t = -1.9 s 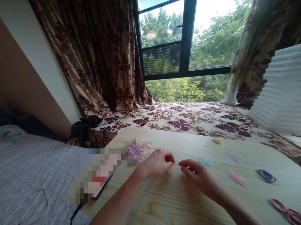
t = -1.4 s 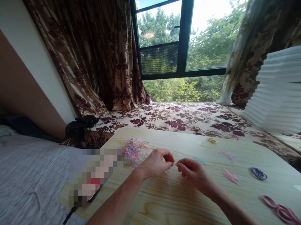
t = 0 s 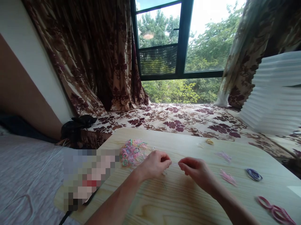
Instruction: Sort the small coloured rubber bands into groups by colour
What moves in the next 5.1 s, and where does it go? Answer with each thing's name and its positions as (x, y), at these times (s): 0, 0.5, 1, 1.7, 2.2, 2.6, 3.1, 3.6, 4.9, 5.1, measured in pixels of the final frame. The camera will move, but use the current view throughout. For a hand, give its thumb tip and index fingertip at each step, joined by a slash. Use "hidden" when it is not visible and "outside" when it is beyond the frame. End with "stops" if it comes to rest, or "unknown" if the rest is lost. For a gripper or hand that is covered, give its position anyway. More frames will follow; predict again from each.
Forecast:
small purple rubber band: (179, 164) (227, 157) hidden hidden hidden hidden hidden hidden hidden hidden
small purple rubber band: hidden (171, 162) (172, 160) (177, 161) (228, 158) (228, 159) hidden hidden hidden hidden
small pale yellow rubber band: hidden hidden hidden hidden hidden hidden hidden (162, 164) (178, 160) (207, 146)
left hand: (171, 162)/(171, 165) (169, 160)/(172, 162) (171, 159)/(173, 160) (174, 160)/(176, 160) (165, 157)/(168, 160) (163, 157)/(166, 159) (160, 161)/(165, 164) (161, 161)/(162, 166) (169, 160)/(170, 162) (165, 157)/(166, 160)
right hand: (179, 163)/(178, 168) (229, 154)/(227, 155) (216, 151)/(214, 152) (179, 161)/(178, 165) (230, 155)/(228, 158) (230, 156)/(228, 161) (180, 164)/(179, 169) (179, 168)/(176, 173) (182, 158)/(180, 162) (208, 145)/(206, 147)

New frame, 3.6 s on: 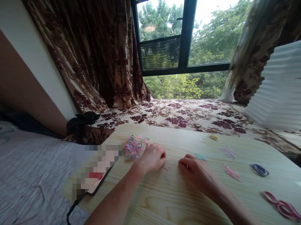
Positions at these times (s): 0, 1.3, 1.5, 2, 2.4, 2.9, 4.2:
small pale yellow rubber band: (165, 159) (181, 155) (211, 141) (209, 142) hidden hidden hidden
left hand: (163, 156)/(164, 160) (172, 155)/(173, 157) (167, 152)/(169, 155) (164, 150)/(165, 154) (160, 154)/(164, 157) (159, 151)/(164, 152) (160, 152)/(162, 155)
right hand: (181, 162)/(179, 167) (185, 153)/(183, 157) (212, 141)/(210, 142) (211, 142)/(209, 144) (189, 152)/(184, 151) (182, 161)/(178, 164) (182, 162)/(178, 165)

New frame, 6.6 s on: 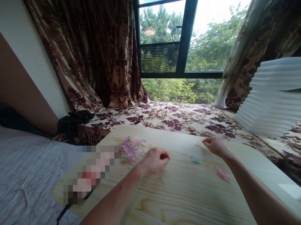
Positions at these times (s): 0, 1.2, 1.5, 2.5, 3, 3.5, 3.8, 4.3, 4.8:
small purple rubber band: hidden (175, 163) (177, 165) (225, 155) hidden hidden hidden hidden hidden
small pale yellow rubber band: hidden hidden hidden (171, 160) (172, 159) (173, 161) (174, 163) (191, 151) (203, 147)
left hand: (166, 159)/(169, 161) (171, 163)/(174, 160) (169, 162)/(173, 160) (170, 161)/(172, 160) (172, 161)/(172, 158) (176, 164)/(174, 159) (173, 161)/(172, 158) (165, 152)/(166, 155) (164, 151)/(165, 154)
right hand: (204, 142)/(201, 145) (178, 162)/(177, 169) (178, 163)/(178, 172) (228, 154)/(226, 156) (181, 159)/(177, 160) (175, 162)/(173, 164) (176, 162)/(176, 167) (192, 151)/(190, 153) (205, 146)/(203, 147)

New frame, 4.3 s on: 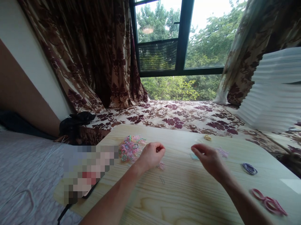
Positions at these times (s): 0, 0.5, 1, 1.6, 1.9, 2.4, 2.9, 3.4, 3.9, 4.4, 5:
small pale yellow rubber band: (191, 148) (203, 144) hidden hidden hidden hidden hidden hidden hidden hidden hidden
small teal rubber band: (162, 179) (162, 179) (162, 179) (163, 179) (163, 177) (169, 160) (173, 160) (200, 153) (198, 155) hidden hidden
left hand: (164, 150)/(166, 153) (163, 149)/(164, 153) (160, 155)/(161, 158) (159, 178)/(161, 178) (160, 175)/(162, 176) (166, 160)/(168, 161) (170, 161)/(171, 160) (162, 154)/(164, 155) (158, 154)/(161, 157) (158, 157)/(162, 160) (162, 160)/(162, 162)
right hand: (192, 148)/(190, 151) (206, 143)/(204, 144) (195, 145)/(192, 144) (179, 163)/(177, 169) (179, 163)/(177, 170) (176, 161)/(172, 158) (174, 160)/(172, 162) (201, 150)/(199, 154) (200, 152)/(198, 155) (181, 160)/(179, 166) (180, 162)/(176, 166)

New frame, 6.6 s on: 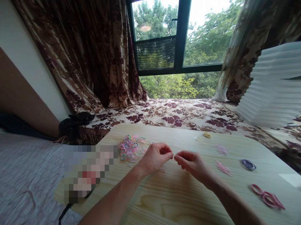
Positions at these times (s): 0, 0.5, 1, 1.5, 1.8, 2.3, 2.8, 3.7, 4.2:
small pink rubber band: (174, 157) (218, 162) (224, 165) hidden hidden hidden hidden hidden hidden
small purple rubber band: hidden hidden hidden hidden (159, 163) (165, 162) (165, 164) (169, 153) (169, 150)
left hand: (173, 154)/(172, 154) (166, 147)/(166, 149) (163, 147)/(163, 150) (157, 154)/(159, 156) (156, 156)/(160, 157) (162, 160)/(166, 163) (162, 162)/(163, 165) (168, 152)/(168, 152) (168, 149)/(168, 150)
right hand: (174, 155)/(176, 163) (217, 159)/(223, 167) (228, 163)/(232, 168) (171, 152)/(169, 157) (167, 154)/(164, 158) (173, 160)/(169, 165) (173, 160)/(170, 165) (171, 153)/(171, 160) (173, 151)/(169, 150)

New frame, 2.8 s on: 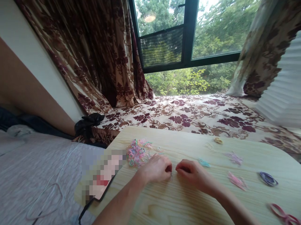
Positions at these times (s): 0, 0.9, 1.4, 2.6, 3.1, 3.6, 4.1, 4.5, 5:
small purple rubber band: (171, 173) (175, 163) (175, 159) (238, 158) hidden hidden hidden hidden hidden
small purple rubber band: hidden hidden hidden hidden hidden (167, 177) (170, 167) (175, 163) (177, 163)
left hand: (168, 172)/(170, 174) (174, 161)/(174, 161) (174, 158)/(174, 159) (167, 158)/(169, 160) (164, 159)/(166, 162) (164, 176)/(167, 177) (168, 165)/(170, 168) (174, 162)/(175, 164) (175, 162)/(176, 164)
right hand: (179, 170)/(176, 174) (178, 163)/(178, 169) (179, 162)/(175, 159) (240, 155)/(238, 159) (233, 152)/(230, 153) (186, 171)/(184, 175) (184, 169)/(183, 175) (180, 165)/(178, 165) (181, 164)/(178, 165)

